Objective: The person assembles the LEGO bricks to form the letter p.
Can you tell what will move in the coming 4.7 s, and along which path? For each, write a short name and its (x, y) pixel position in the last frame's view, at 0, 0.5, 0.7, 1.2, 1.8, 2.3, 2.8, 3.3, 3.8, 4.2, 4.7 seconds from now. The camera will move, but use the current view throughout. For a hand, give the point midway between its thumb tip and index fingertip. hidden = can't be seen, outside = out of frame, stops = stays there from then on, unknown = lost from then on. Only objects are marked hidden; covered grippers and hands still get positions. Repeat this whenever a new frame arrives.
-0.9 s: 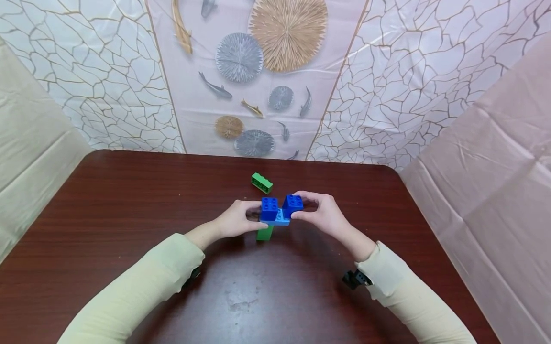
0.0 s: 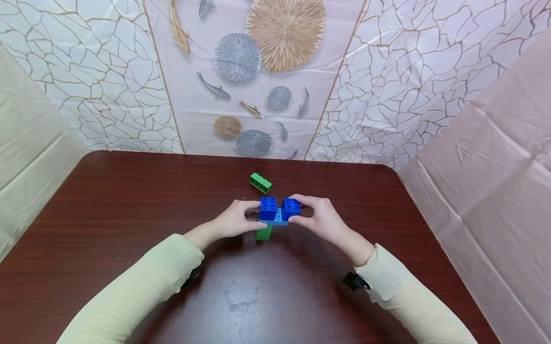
long green brick: (261, 183) (261, 183) (261, 183) (261, 183) (261, 183) (261, 183) (261, 184) (265, 184) (276, 179) (281, 176) (285, 173)
right hand: (292, 209) (292, 204) (293, 205) (293, 206) (291, 179) (276, 184) (272, 184) (275, 187) (286, 182) (292, 180) (296, 176)

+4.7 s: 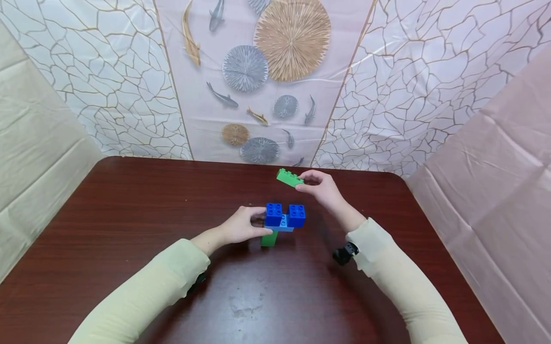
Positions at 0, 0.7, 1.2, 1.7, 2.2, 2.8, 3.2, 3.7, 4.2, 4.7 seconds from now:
long green brick: (290, 179) (287, 192) (285, 203) (285, 206) stops
right hand: (301, 182) (301, 194) (298, 204) (297, 206) (286, 205) (285, 207) (296, 205) stops

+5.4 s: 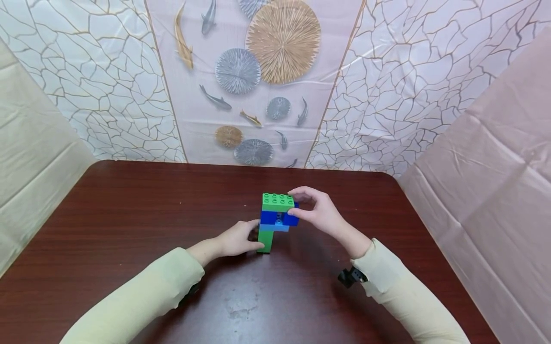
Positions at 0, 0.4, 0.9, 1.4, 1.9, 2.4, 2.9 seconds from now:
dark blue square brick: (292, 216) (294, 206) (290, 199) (285, 198) (281, 203) (279, 207) (278, 208)
long green brick: (278, 203) (281, 189) (276, 184) (272, 185) (270, 192) (268, 196) (267, 198)
green and blue brick assembly: (269, 229) (270, 221) (269, 217) (266, 216) (264, 220) stops
right hand: (293, 201) (297, 188) (294, 184) (289, 188) (286, 195) (285, 198) (283, 199)

